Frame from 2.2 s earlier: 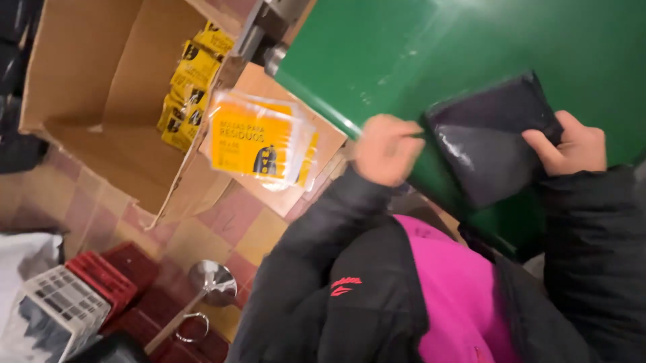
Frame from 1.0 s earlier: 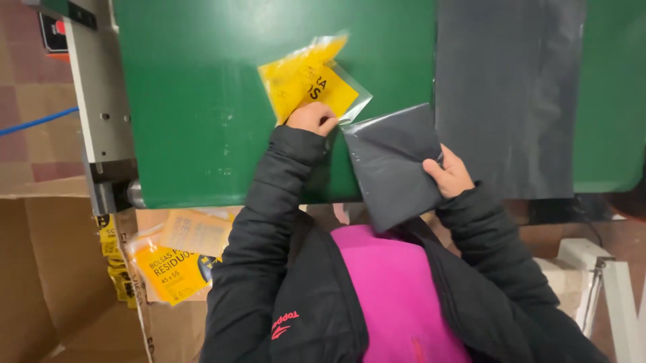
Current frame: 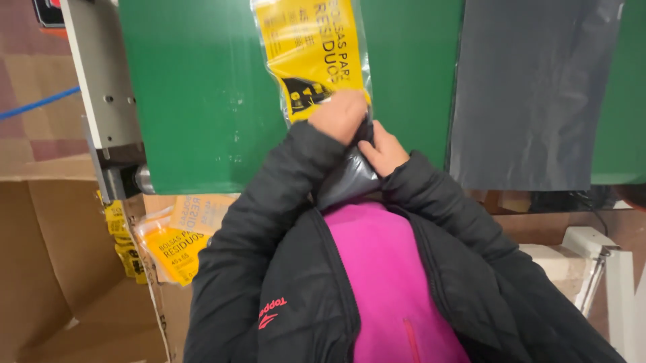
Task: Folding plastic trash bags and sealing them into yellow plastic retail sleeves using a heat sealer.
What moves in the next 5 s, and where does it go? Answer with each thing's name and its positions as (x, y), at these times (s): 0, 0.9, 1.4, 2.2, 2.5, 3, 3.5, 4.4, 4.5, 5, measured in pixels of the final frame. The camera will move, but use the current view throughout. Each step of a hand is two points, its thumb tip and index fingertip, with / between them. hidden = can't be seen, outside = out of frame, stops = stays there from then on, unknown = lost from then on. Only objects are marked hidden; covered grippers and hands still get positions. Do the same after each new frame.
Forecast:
folded black trash bags: (349, 173) (390, 163) hidden hidden hidden hidden hidden hidden hidden hidden
yellow plastic retail sleeve: (313, 55) (398, 131) (484, 95) stops
stack of black trash bags: (532, 96) (532, 96) (532, 96) (510, 38) (474, 40) (495, 39) (483, 49) (479, 27) (476, 24) (474, 5)
left hand: (357, 111)/(359, 104) (328, 152)/(321, 145) (341, 143)/(333, 135) (442, 60)/(438, 59) (430, 53)/(421, 46) (460, 42)/(439, 26) (168, 151)/(155, 155) (112, 44)/(77, 30) (109, 43)/(72, 30) (116, 52)/(92, 44)
right hand: (361, 142)/(367, 122) (449, 136)/(453, 162) (484, 172)/(490, 157) (624, 46)/(630, 33) outside outside (552, 61)/(540, 32) (520, 38)/outside (517, 39)/(527, 3) (508, 29)/outside

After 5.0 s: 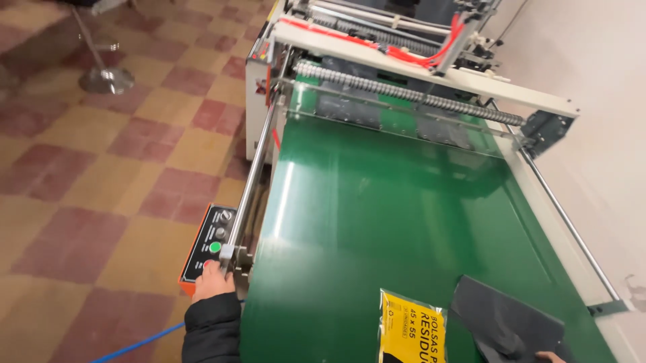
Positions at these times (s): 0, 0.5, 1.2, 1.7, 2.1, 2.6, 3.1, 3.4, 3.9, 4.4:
yellow plastic retail sleeve: (412, 333) (412, 333) outside outside outside outside outside outside outside outside
stack of black trash bags: (505, 325) (505, 354) outside stops
left hand: (232, 274)/(218, 263) (220, 318)/(197, 303) outside outside outside outside outside outside outside outside
right hand: (542, 356)/(540, 333) outside outside outside outside outside outside outside outside outside

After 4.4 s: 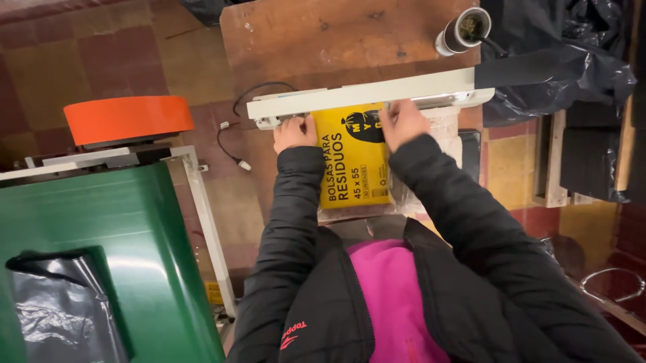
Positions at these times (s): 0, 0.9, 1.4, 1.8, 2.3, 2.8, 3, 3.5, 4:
yellow plastic retail sleeve: (353, 158) (362, 175) (361, 175) (366, 177) (365, 182) (369, 177) (367, 173) (366, 163) (345, 137)
white heat sealer arm: (389, 89) (375, 107) (370, 103) (373, 106) (372, 111) (372, 109) (365, 106) (364, 112) (321, 145)
left hand: (310, 118)/(304, 125) (357, 165)/(339, 144) (394, 183)/(378, 148) (353, 170)/(325, 150) (331, 168)/(322, 167) (342, 167)/(322, 164) (347, 171)/(318, 162) (344, 172)/(314, 163) (315, 177)/(308, 172)
right hand: (380, 115)/(389, 119) (351, 106)/(370, 93) (354, 106)/(373, 94) (358, 109)/(378, 97) (360, 112)/(378, 102) (360, 109)/(378, 100) (355, 106)/(373, 97) (353, 103)/(372, 98) (320, 120)/(322, 115)

